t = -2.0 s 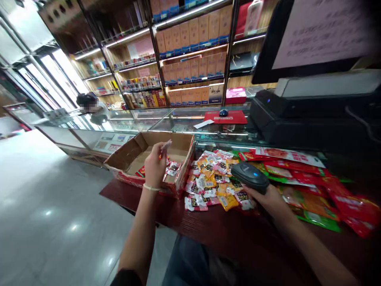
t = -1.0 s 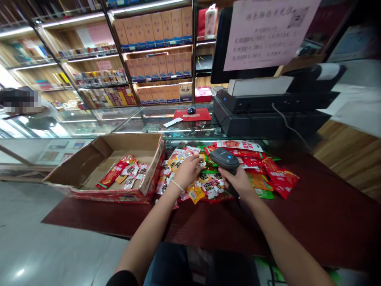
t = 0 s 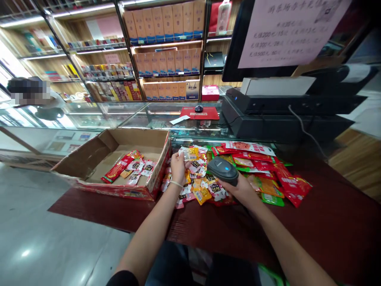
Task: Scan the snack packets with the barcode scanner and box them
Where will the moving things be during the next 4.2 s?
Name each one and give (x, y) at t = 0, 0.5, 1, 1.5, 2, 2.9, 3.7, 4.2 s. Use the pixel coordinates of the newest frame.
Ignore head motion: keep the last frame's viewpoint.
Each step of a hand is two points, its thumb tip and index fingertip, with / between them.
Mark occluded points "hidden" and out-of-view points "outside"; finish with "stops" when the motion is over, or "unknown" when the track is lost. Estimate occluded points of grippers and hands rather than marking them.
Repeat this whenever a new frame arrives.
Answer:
black barcode scanner: (223, 170) (223, 170) (223, 171) (221, 167) (229, 163) (217, 174) (214, 145) (191, 151)
small orange-and-white snack packet: (185, 155) (184, 154) (141, 142) (146, 173) (146, 173) (146, 173) hidden hidden
small pink-and-white snack packet: hidden hidden hidden hidden (198, 165) (185, 156) (169, 135) hidden
left hand: (184, 151)/(182, 154) (188, 152)/(186, 152) (141, 145)/(142, 142) (149, 149)/(151, 147) (201, 171)/(199, 162) (189, 160)/(184, 159) (170, 139)/(164, 135) (125, 153)/(128, 149)
right hand: (218, 180)/(220, 170) (217, 181)/(219, 170) (216, 182)/(218, 178) (215, 179)/(220, 183) (223, 173)/(228, 179) (213, 185)/(212, 176) (208, 160)/(213, 165) (188, 164)/(192, 163)

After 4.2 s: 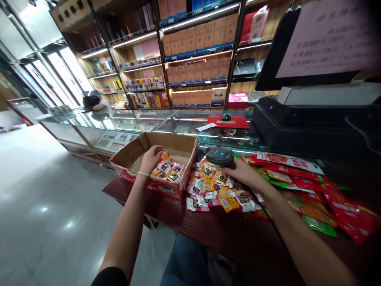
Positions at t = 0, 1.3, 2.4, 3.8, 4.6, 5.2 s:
black barcode scanner: (221, 157) (258, 153) (245, 149) (255, 149) (246, 158) (240, 168)
small orange-and-white snack packet: hidden (217, 161) (204, 149) hidden hidden hidden
left hand: (162, 153)/(163, 150) (215, 161)/(214, 158) (207, 152)/(206, 147) (217, 174)/(217, 166) (209, 160)/(209, 159) (203, 156)/(213, 155)
right hand: (218, 169)/(222, 169) (255, 167)/(256, 165) (238, 161)/(247, 170) (249, 162)/(256, 165) (246, 171)/(244, 167) (243, 180)/(238, 173)

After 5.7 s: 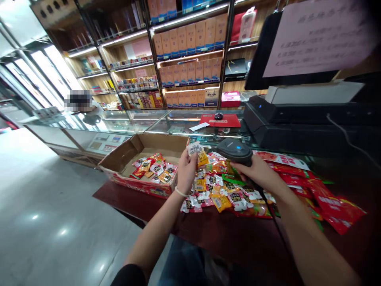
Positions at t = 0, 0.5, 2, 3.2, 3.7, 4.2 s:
black barcode scanner: (233, 151) (212, 157) (366, 143) (249, 149) (228, 149) (257, 142)
small orange-and-white snack packet: (198, 154) (154, 157) hidden hidden hidden hidden
long white-and-red snack packet: (283, 160) (283, 160) (285, 157) (209, 142) (156, 144) hidden
left hand: (198, 153)/(197, 148) (153, 158)/(156, 150) (270, 159)/(274, 158) (214, 148)/(208, 143) (150, 151)/(151, 145) (169, 148)/(170, 144)
right hand: (230, 165)/(238, 171) (208, 169)/(209, 167) (348, 156)/(348, 160) (248, 162)/(249, 161) (223, 163)/(231, 166) (248, 154)/(255, 157)

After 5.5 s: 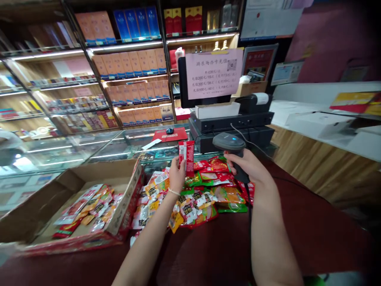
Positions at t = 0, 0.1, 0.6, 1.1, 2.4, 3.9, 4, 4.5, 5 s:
black barcode scanner: (230, 144) (222, 146) (183, 169) (182, 166) (192, 154) (179, 175) (178, 177) (180, 176) (175, 165)
long red snack packet: (187, 157) (178, 163) (165, 179) (167, 179) (89, 209) (89, 209) (89, 209) (89, 209) hidden
long red snack packet: hidden hidden hidden hidden (183, 172) (150, 177) (151, 177) (155, 178) (118, 166)
left hand: (183, 161)/(183, 158) (175, 164)/(175, 163) (165, 178)/(165, 173) (166, 179)/(166, 172) (132, 177)/(136, 170) (151, 177)/(152, 175) (154, 178)/(153, 177) (159, 179)/(156, 181) (115, 176)/(114, 166)
right hand: (224, 155)/(225, 156) (216, 157)/(219, 159) (184, 181)/(185, 171) (182, 179)/(186, 174) (187, 167)/(193, 166) (180, 186)/(179, 174) (180, 189)/(178, 176) (183, 186)/(181, 180) (172, 179)/(178, 178)

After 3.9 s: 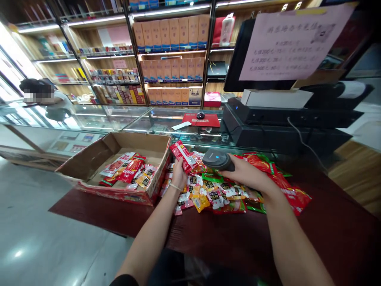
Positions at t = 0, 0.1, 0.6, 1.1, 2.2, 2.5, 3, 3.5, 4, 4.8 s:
black barcode scanner: (218, 160) (215, 163) (220, 162) (219, 150) (224, 203) (218, 199) (228, 168) (225, 172) (220, 177) (216, 176)
long red snack packet: (183, 156) (184, 156) (187, 158) (162, 138) (121, 172) stops
small orange-and-white snack packet: hidden hidden hidden hidden (188, 186) (184, 188) (192, 165) (188, 172) (187, 167) (142, 156)
left hand: (184, 156)/(184, 155) (187, 158)/(185, 156) (192, 160)/(187, 161) (160, 146)/(158, 137) (188, 195)/(187, 181) (182, 191)/(188, 183) (193, 163)/(193, 162) (191, 169)/(194, 169) (192, 170)/(190, 172) (141, 155)/(139, 145)
right hand: (218, 172)/(216, 160) (217, 175)/(214, 162) (222, 173)/(219, 166) (214, 163)/(218, 163) (221, 218)/(225, 201) (216, 211)/(221, 195) (221, 177)/(224, 175) (221, 182)/(223, 181) (218, 187)/(217, 176) (212, 187)/(214, 177)

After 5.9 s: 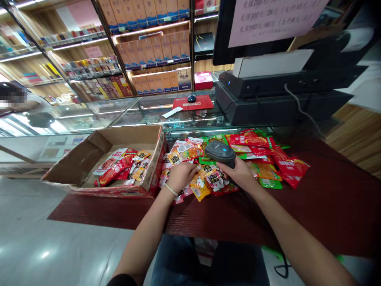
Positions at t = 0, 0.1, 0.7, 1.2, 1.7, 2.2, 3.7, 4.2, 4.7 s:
black barcode scanner: (220, 153) (221, 152) (215, 159) (215, 160) (214, 160) (219, 159) (197, 144) (203, 140) (202, 143)
small pink-and-white snack packet: (195, 168) (191, 162) (182, 150) (184, 150) hidden hidden hidden hidden hidden
small orange-and-white snack packet: hidden hidden hidden hidden hidden hidden (191, 181) (183, 153) (179, 148)
left hand: (201, 172)/(198, 172) (195, 163)/(193, 166) (181, 153)/(179, 152) (186, 153)/(181, 149) (127, 148)/(125, 134) (178, 165)/(182, 157) (195, 191)/(199, 179) (175, 148)/(177, 148) (181, 149)/(175, 148)
right hand: (217, 163)/(219, 159) (217, 162)/(219, 159) (213, 171)/(214, 156) (213, 171)/(213, 157) (212, 171)/(211, 160) (219, 170)/(217, 162) (198, 157)/(202, 156) (203, 151)/(209, 153) (202, 154)/(204, 153)

